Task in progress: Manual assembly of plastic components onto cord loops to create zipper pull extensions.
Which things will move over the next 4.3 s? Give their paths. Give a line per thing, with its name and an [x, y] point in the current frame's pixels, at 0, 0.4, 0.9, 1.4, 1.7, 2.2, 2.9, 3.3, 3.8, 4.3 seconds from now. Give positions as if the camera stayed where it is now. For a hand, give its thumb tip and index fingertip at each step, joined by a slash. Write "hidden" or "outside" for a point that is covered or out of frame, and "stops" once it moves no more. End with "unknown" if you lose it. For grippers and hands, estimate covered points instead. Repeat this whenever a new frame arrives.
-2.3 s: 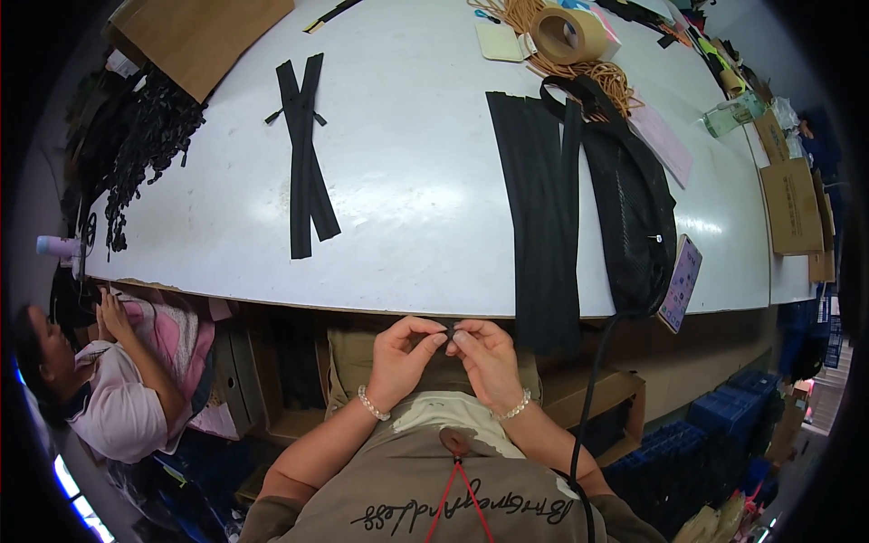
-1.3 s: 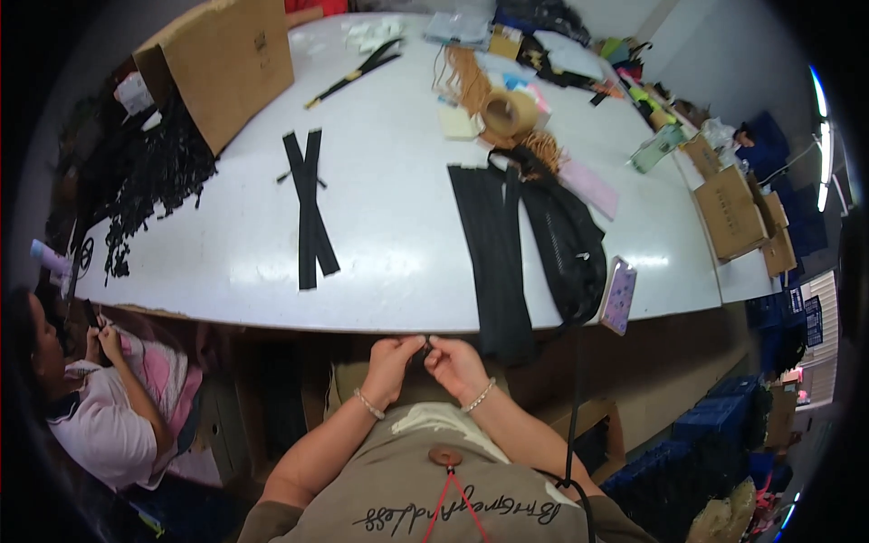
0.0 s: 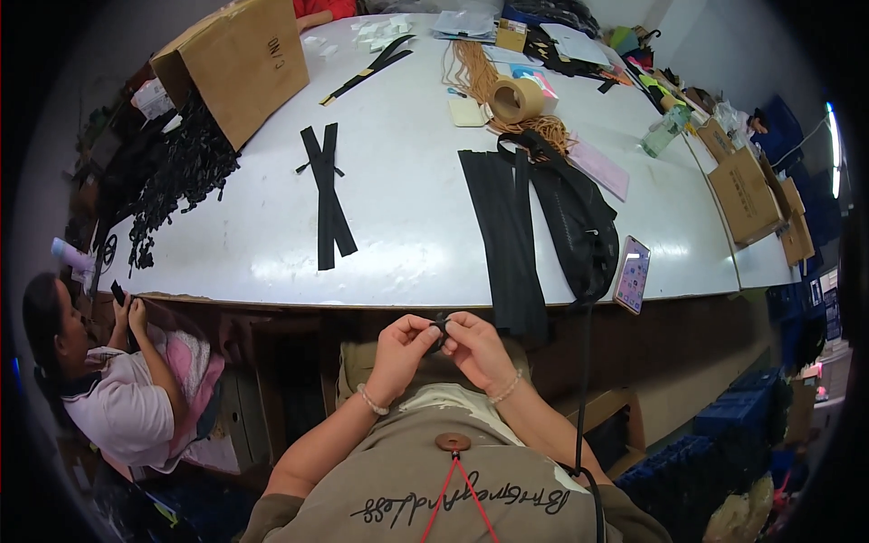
black zipper with slider: [439, 337] [439, 324] [435, 350] [433, 348] [433, 340] [436, 319] [416, 327] [426, 301] [428, 298] [422, 284]
left hand: [436, 330]/[436, 330] [434, 333]/[430, 324] [432, 337]/[435, 340] [428, 332]/[430, 331] [430, 328]/[434, 324] [441, 287]/[439, 292] [411, 256]/[412, 274] [422, 274]/[427, 269] [423, 266]/[429, 266] [412, 236]/[415, 241]
right hand: [452, 326]/[452, 324] [450, 330]/[453, 318] [448, 333]/[447, 337] [448, 324]/[448, 328] [440, 335]/[440, 333] [444, 309]/[431, 293] [439, 341]/[432, 330] [435, 322]/[428, 319] [434, 317]/[427, 318] [428, 288]/[422, 292]

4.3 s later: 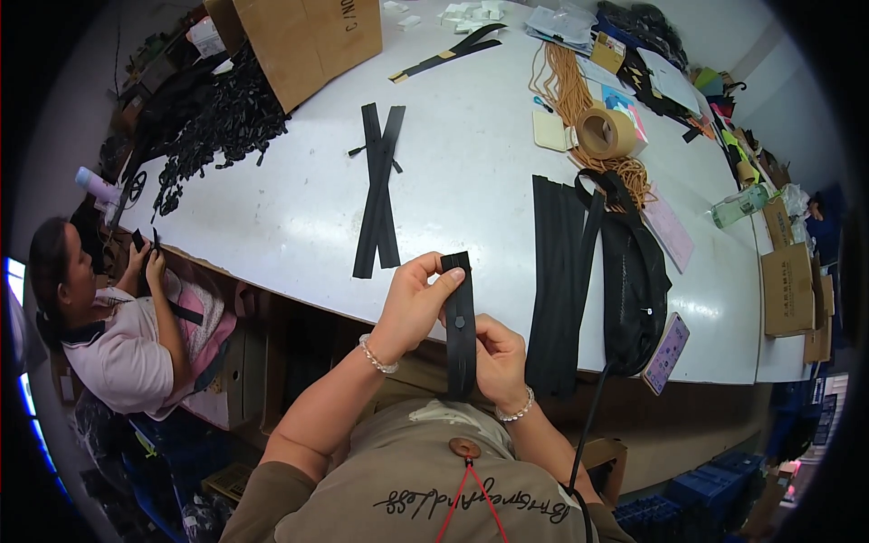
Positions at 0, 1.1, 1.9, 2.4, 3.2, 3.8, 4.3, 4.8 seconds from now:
black zipper with slider: [460, 333] [368, 210] stops
stack of black zipper tapes: [558, 281] [558, 281] [545, 250] [550, 253] [558, 251] [555, 258] stops
handful of black zipper sliders: hidden hidden hidden [257, 130] [313, 105] [513, 209] stops
black zipper tape: hidden hidden hidden hidden hidden hidden [514, 271] [503, 353]
left hand: [461, 272]/[463, 278] [357, 190]/[364, 193] [259, 162]/[239, 145] [265, 139]/[253, 129] [319, 96]/[326, 101] [492, 183]/[480, 180] [512, 246]/[510, 256] [499, 366]/[496, 370]
right hand: [465, 334]/[457, 335] [520, 314]/[540, 287] [540, 295]/[552, 264] [542, 298]/[553, 269] [550, 285]/[564, 272] [558, 279]/[564, 275] [523, 315]/[531, 295] [532, 315]/[532, 337]

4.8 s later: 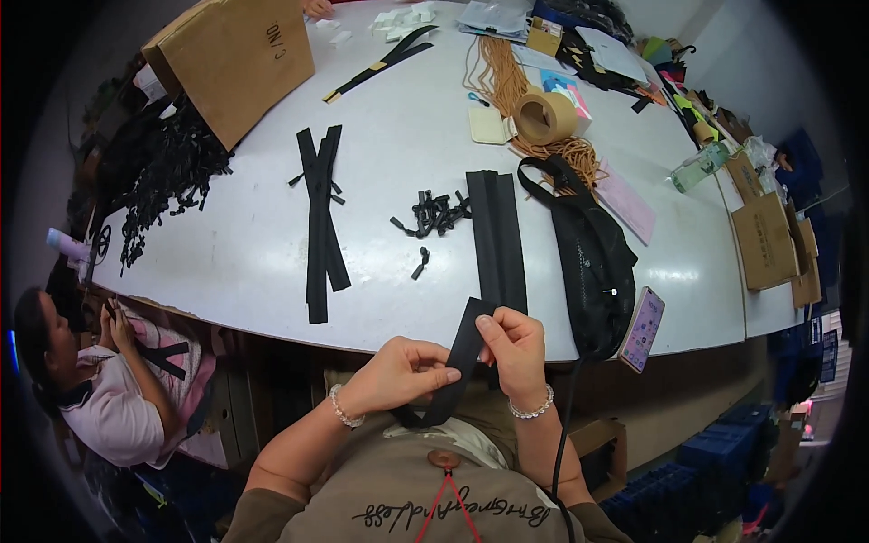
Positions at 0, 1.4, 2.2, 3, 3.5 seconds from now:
black zipper tape: [459, 361] [453, 347] [443, 365] [443, 378] [440, 379]
left hand: [457, 375]/[456, 378] [433, 334]/[437, 298] [445, 355]/[457, 356] [444, 372]/[448, 377] [436, 372]/[442, 373]
right hand: [482, 318]/[486, 341] [436, 395]/[416, 368] [472, 332]/[467, 345] [461, 346]/[465, 362] [454, 349]/[454, 356]

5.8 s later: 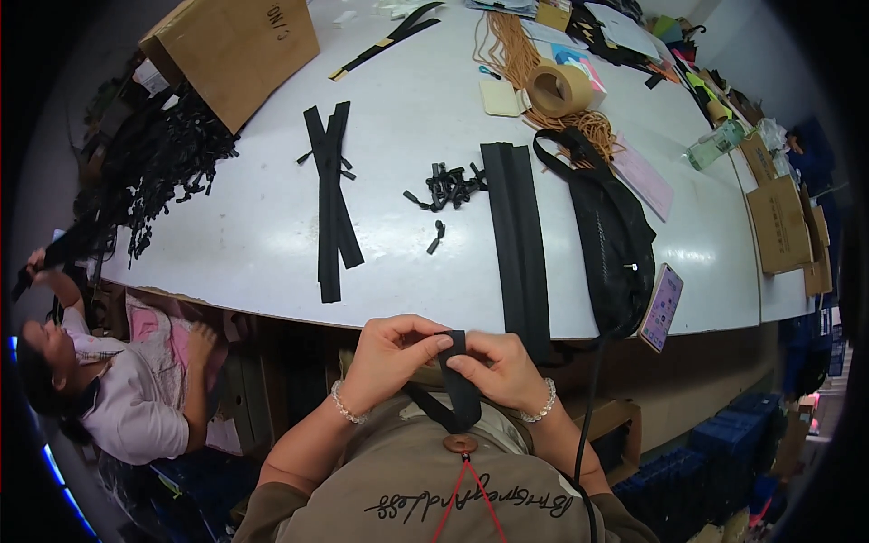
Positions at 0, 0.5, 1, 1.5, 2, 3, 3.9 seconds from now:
black zipper tape: [462, 394] [454, 384] [459, 359] [458, 361] [465, 329] [468, 348] [470, 341]
left hand: [444, 344]/[448, 335] [458, 339]/[459, 338] [460, 319]/[459, 315] [466, 325]/[465, 325] [419, 283]/[430, 289] outside [444, 225]/[436, 215]
right hand: [454, 361]/[473, 366] [468, 332]/[466, 345] [481, 312]/[474, 328] [479, 322]/[474, 334] [518, 293]/[498, 294] [483, 309]/[472, 320] [475, 304]/[467, 303]

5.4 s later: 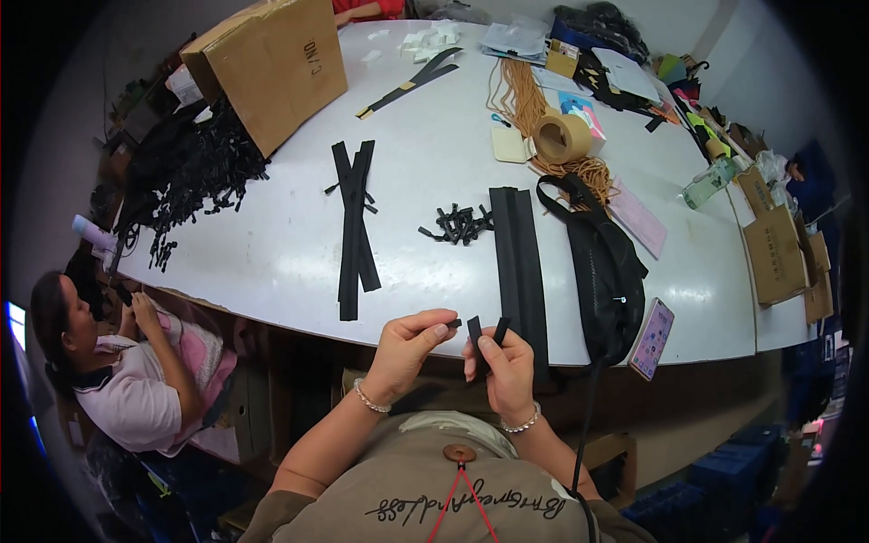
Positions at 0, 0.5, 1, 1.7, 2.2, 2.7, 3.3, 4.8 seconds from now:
black zipper slider with pull tab: [455, 323] [463, 337] [460, 337] hidden hidden [460, 327] [466, 342] [463, 346]
left hand: [447, 333]/[453, 317] [460, 347]/[466, 328] [456, 345]/[460, 326] outside/[398, 539] [441, 368]/[449, 350] [459, 337]/[461, 316] [464, 338]/[465, 318] [457, 348]/[458, 333]
right hand: [485, 340]/[476, 338] [480, 330]/[471, 330] [486, 334]/[477, 336] [488, 331]/[479, 332] [493, 336]/[485, 336] [480, 337]/[473, 336] [480, 330]/[480, 330] [473, 358]/[472, 370]

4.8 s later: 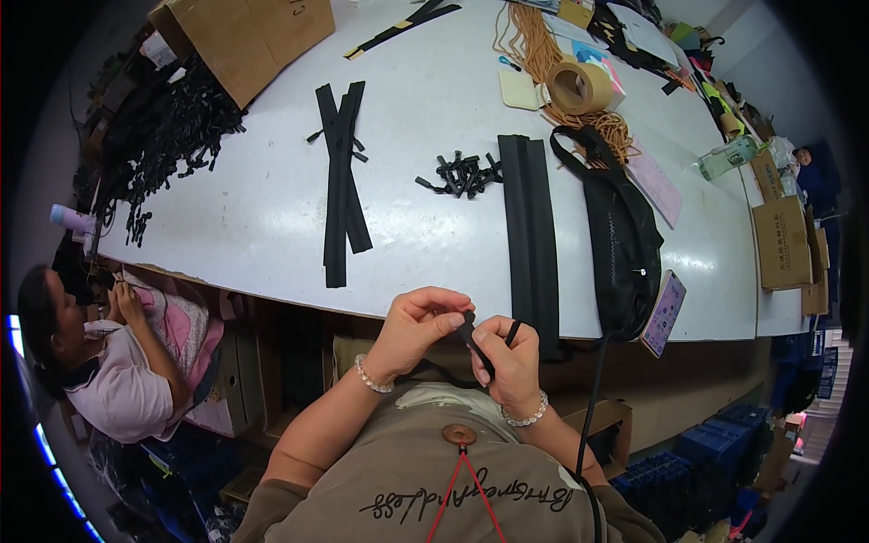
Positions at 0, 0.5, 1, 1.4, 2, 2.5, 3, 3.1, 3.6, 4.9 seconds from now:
black zipper tape: [481, 357] [477, 359] [481, 361] [481, 362] [480, 360] [481, 360] [478, 340] [469, 336] [447, 341] [447, 372]
black zipper slider with pull tab: [467, 319] [467, 320] [469, 322] [469, 322] [469, 323] [471, 324] [470, 315] [465, 309] [450, 306] [458, 342]
right hand: [479, 332]/[478, 347] [475, 331]/[473, 348] [480, 334]/[478, 349] [482, 336]/[479, 352] [481, 333]/[477, 349] [482, 330]/[474, 346] [468, 329]/[466, 334] [468, 331]/[467, 331] [474, 333]/[460, 334] [467, 346]/[471, 364]

